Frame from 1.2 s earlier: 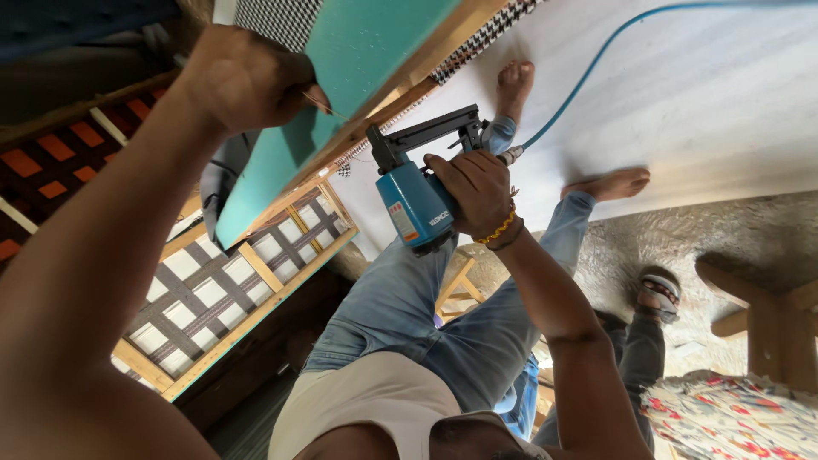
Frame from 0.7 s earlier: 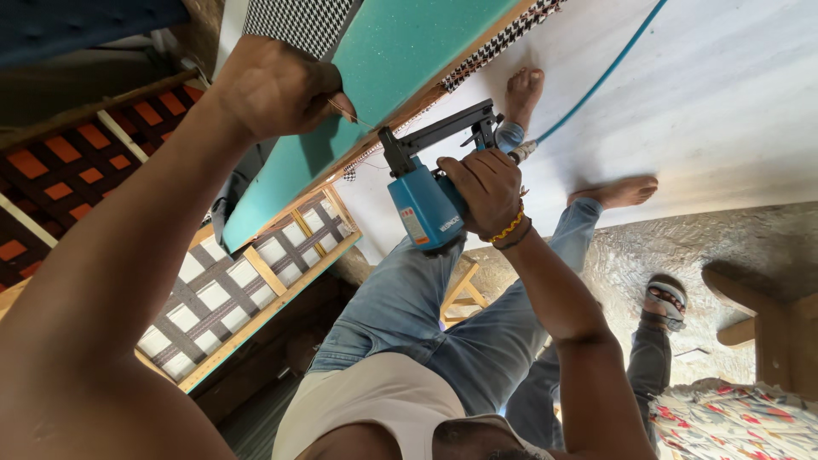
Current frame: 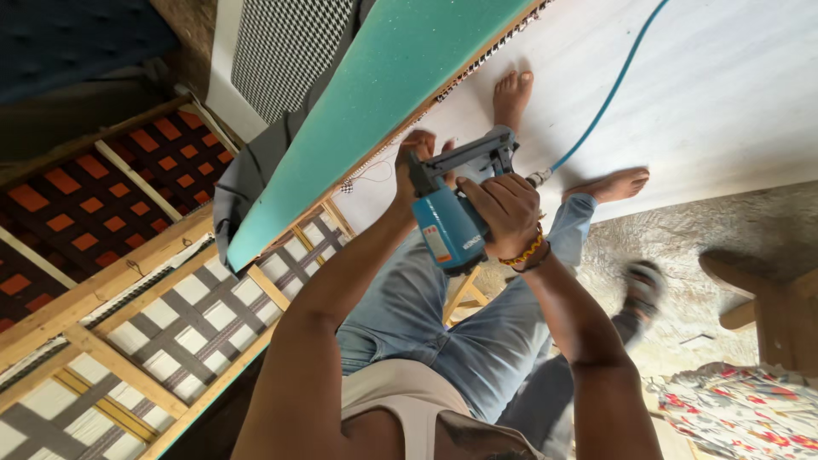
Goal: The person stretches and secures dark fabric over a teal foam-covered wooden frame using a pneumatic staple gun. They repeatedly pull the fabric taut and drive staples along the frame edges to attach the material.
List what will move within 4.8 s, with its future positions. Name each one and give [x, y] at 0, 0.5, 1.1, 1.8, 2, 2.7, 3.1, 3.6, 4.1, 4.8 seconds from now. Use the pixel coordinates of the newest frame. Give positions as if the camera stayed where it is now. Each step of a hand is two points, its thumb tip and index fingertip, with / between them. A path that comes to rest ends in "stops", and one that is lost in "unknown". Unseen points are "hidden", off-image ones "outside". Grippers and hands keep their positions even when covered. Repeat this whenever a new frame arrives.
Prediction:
blue pneumatic staple gun: [452, 208] [435, 199] [458, 194] [428, 201] [441, 197] [430, 197] [552, 139] [700, 104] [708, 117] [708, 117]
thin orange thread: [373, 171] [367, 176] [377, 165] [375, 166] [375, 166] [366, 174] [398, 151] outside [466, 96] hidden
left hand: [456, 155]/[439, 148] [452, 126]/[429, 128] [446, 189]/[427, 173] [379, 220]/[362, 199] [391, 221]/[377, 206] [428, 155]/[423, 137] [407, 169]/[417, 148] [498, 42]/outside [500, 145]/[503, 137] [654, 241]/[649, 239]
right hand: [460, 215]/[463, 176] [442, 206]/[447, 172] [460, 192]/[469, 163] [441, 205]/[440, 173] [443, 195]/[450, 170] [438, 198]/[445, 171] [546, 160]/[571, 138] [682, 123]/[710, 109] [629, 138]/[649, 123] outside

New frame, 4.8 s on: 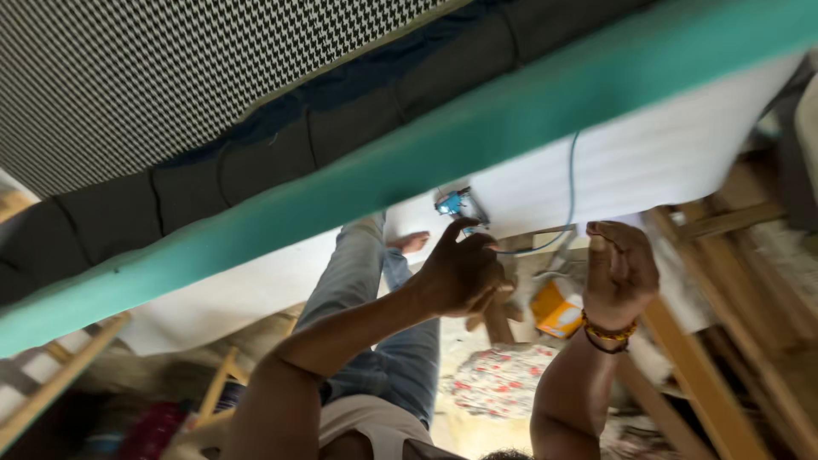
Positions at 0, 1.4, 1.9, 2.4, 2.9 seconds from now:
left hand: [492, 284]/[492, 283] [540, 322]/[534, 334] [580, 323]/[556, 332] [565, 352]/[563, 364] [558, 362]/[553, 367]
right hand: [593, 234]/[596, 227] [443, 150]/[441, 132] [450, 143]/[445, 125] [465, 151]/[420, 111] [457, 149]/[425, 113]

